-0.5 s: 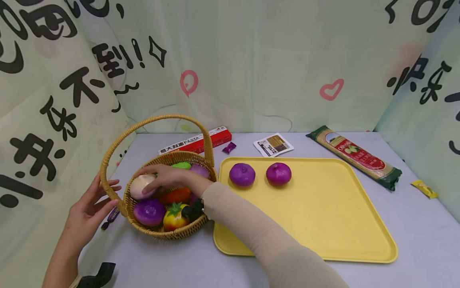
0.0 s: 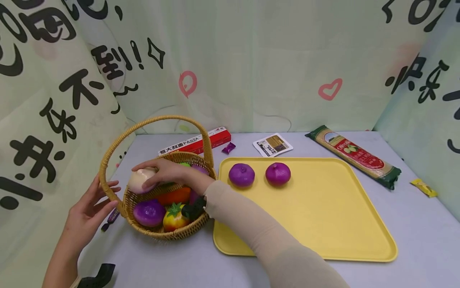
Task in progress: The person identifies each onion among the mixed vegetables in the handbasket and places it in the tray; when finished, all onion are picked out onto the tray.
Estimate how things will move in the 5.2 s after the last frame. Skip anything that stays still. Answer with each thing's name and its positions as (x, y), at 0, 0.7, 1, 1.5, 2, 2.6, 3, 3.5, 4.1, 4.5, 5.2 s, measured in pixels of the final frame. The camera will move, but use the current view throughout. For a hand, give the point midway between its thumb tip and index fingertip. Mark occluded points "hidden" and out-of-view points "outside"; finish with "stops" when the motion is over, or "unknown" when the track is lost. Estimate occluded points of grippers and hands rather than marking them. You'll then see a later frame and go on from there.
white onion with purple base: (142, 181) (151, 170) (155, 168) (169, 170) (181, 173) (216, 167) (243, 164) (271, 162) (288, 162) (291, 162) (302, 163)
right hand: (145, 177) (154, 167) (159, 166) (172, 168) (185, 171) (219, 164) (248, 161) (276, 158) (292, 157) (295, 157) (305, 159)

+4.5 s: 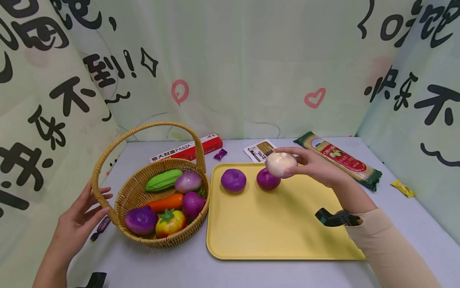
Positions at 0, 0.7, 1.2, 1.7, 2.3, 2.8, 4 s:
white onion with purple base: (281, 165) (291, 165) (301, 167) (310, 172) (312, 179) (313, 179) (308, 179)
right hand: (285, 160) (294, 162) (304, 163) (314, 167) (315, 174) (319, 172) (319, 161)

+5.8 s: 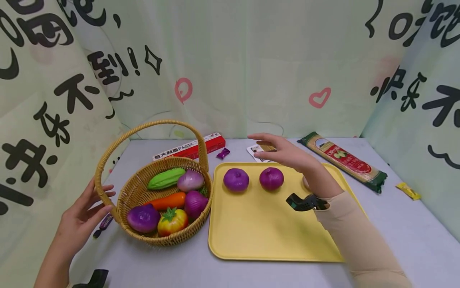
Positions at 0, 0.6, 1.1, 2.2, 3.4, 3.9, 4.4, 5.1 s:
dark purple onion: (144, 218) (144, 218) (144, 218) (144, 218) (136, 212) (137, 212) (143, 217) (138, 214)
right hand: (257, 146) (206, 154) (170, 172) (144, 193) (146, 192) (146, 201) (149, 214) (143, 212)

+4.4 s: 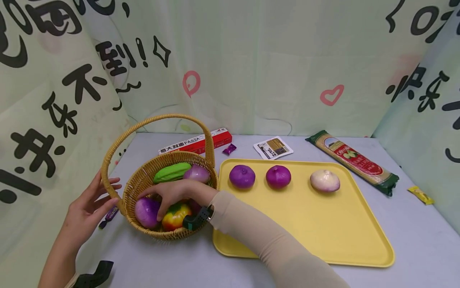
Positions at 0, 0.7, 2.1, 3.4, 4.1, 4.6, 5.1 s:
dark purple onion: (148, 211) (144, 208) (144, 195) (170, 177) (178, 171) (184, 171) (193, 173)
right hand: (155, 208) (148, 206) (148, 193) (173, 177) (181, 171) (188, 170) (197, 172)

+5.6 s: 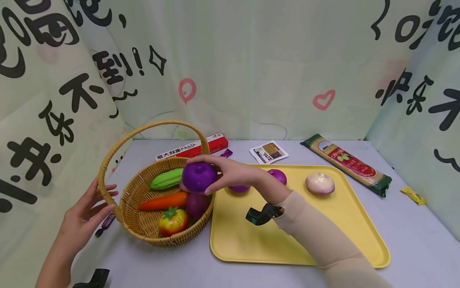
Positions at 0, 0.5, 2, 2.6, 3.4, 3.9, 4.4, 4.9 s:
dark purple onion: (199, 178) (208, 181) (232, 193) (236, 197) (239, 213) (239, 219) stops
right hand: (203, 177) (212, 180) (236, 192) (240, 195) (243, 211) (244, 217) (245, 214) (248, 208)

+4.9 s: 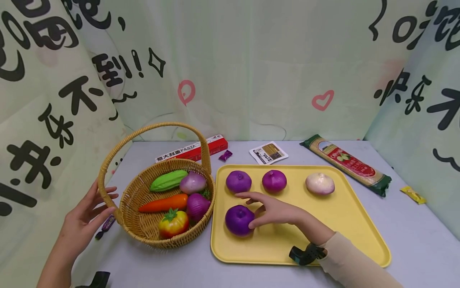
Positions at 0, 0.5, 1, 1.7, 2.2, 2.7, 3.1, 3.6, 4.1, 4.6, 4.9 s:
pale lilac onion: (193, 183) (193, 183) (193, 183) (193, 183) (193, 183) (193, 183) (192, 184) (184, 186) stops
right hand: (248, 208) (249, 203) (246, 188) (222, 174) (199, 173) (186, 173) (186, 170) (186, 164) (187, 168) (186, 177) (186, 178)

